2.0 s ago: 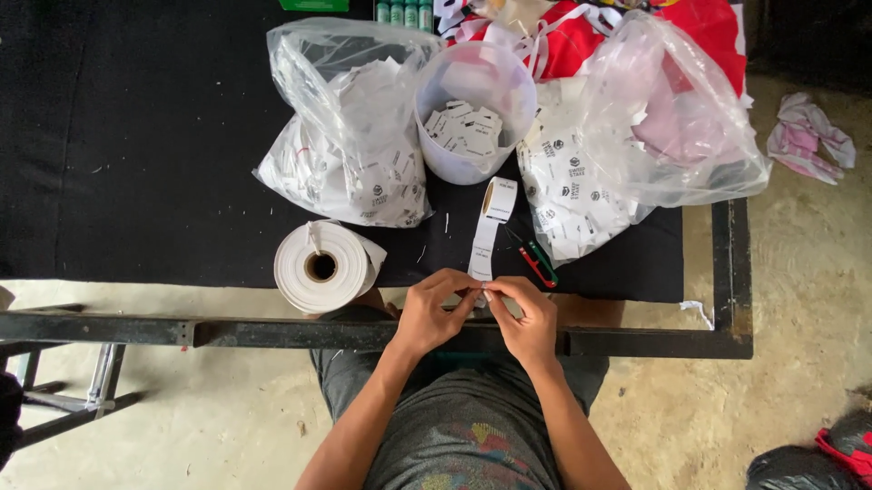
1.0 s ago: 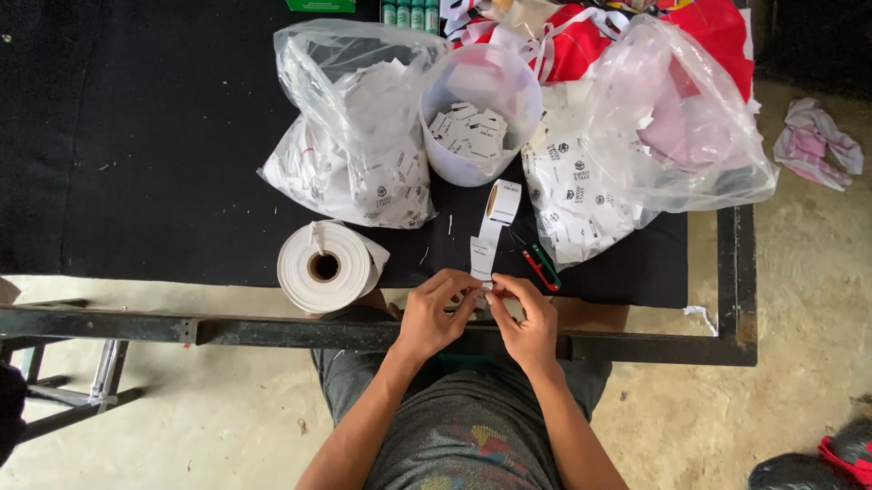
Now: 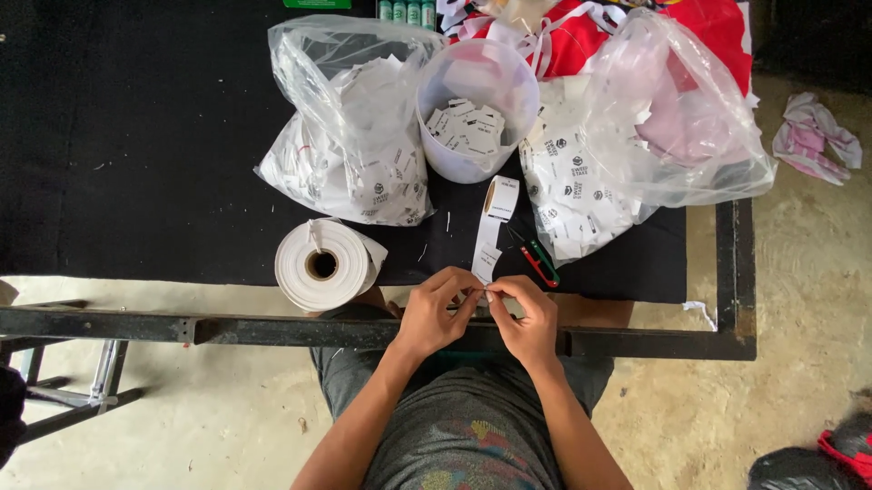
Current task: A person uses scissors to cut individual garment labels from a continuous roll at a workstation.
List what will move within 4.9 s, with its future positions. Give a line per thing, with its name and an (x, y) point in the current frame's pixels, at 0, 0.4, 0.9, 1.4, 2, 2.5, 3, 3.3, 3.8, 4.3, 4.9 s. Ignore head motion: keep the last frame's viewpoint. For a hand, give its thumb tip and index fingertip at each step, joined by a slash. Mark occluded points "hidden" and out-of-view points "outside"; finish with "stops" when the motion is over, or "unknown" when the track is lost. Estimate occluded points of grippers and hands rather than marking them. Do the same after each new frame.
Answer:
left hand: (478, 290)/(483, 288) (477, 291)/(481, 289) (475, 287)/(480, 288) (475, 287)/(465, 294) (478, 289)/(480, 278) (471, 282)/(473, 284) (479, 287)/(475, 280) (484, 293)/(478, 277) (479, 288)/(475, 277) (475, 286)/(475, 276) (476, 297)/(483, 288)
right hand: (490, 290)/(487, 287) (488, 287)/(485, 286) (489, 287)/(484, 287) (500, 286)/(493, 287) (497, 290)/(488, 289) (492, 288)/(485, 290) (494, 287)/(489, 287) (493, 287)/(489, 279) (488, 284)/(486, 287) (510, 280)/(507, 277) (540, 273)/(541, 255)

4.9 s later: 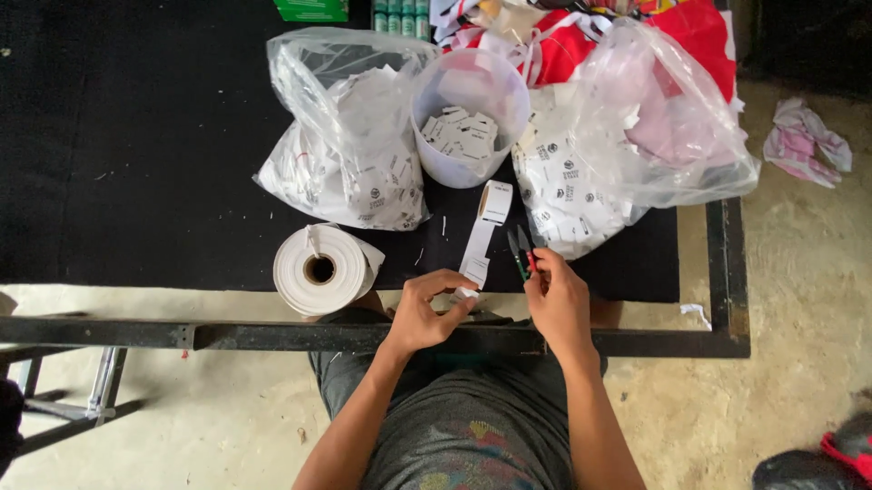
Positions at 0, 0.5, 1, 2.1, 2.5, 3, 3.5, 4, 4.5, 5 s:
red and green thread snips: (526, 257) (503, 282) (503, 284) (505, 285) (485, 295) stops
left hand: (472, 297)/(478, 288) (469, 290)/(475, 282) (464, 288)/(465, 277) (465, 287)/(468, 278) stops
right hand: (534, 274)/(535, 256) (520, 292)/(498, 270) (515, 291)/(489, 281) (510, 286)/(491, 277) (478, 300)/(473, 297) (477, 299)/(476, 290) (472, 300)/(471, 289) stops

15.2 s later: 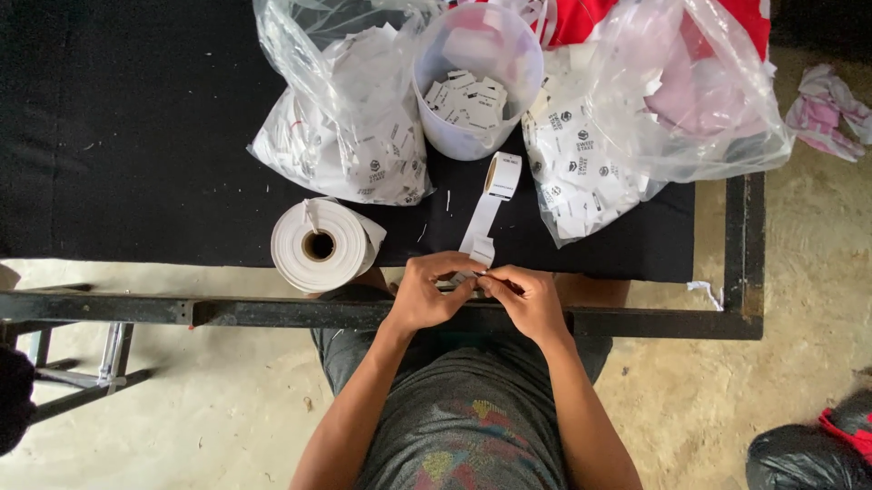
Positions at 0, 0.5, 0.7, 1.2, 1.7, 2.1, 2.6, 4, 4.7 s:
red and green thread snips: (493, 278) (513, 272) (512, 271) (480, 274) (458, 271) (433, 252) (446, 246) (452, 274) (452, 276)
left hand: (473, 277)/(488, 267) (469, 267)/(478, 258) (463, 268)/(482, 252) (479, 290)/(492, 259) (465, 265)/(480, 253) (440, 253)/(450, 256) (447, 257)/(453, 247) (470, 274)/(468, 258) (470, 275)/(467, 261)
right hand: (483, 276)/(477, 279) (495, 275)/(497, 252) (493, 272)/(497, 254) (477, 284)/(485, 262) (481, 269)/(502, 254) (495, 261)/(491, 256) (495, 266)/(503, 254) (488, 272)/(480, 254) (484, 274)/(479, 257)

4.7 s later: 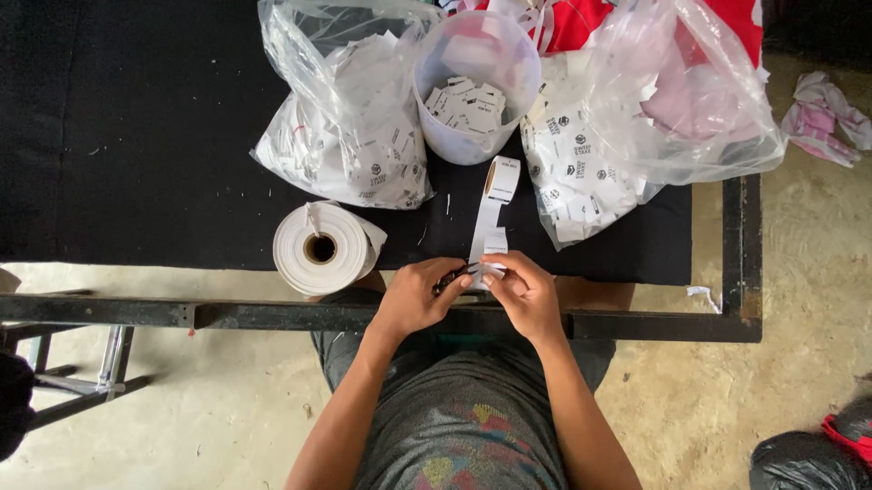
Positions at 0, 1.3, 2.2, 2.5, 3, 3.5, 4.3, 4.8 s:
right hand: (484, 275)/(478, 258) (467, 287)/(464, 261) (474, 280)/(473, 268) stops

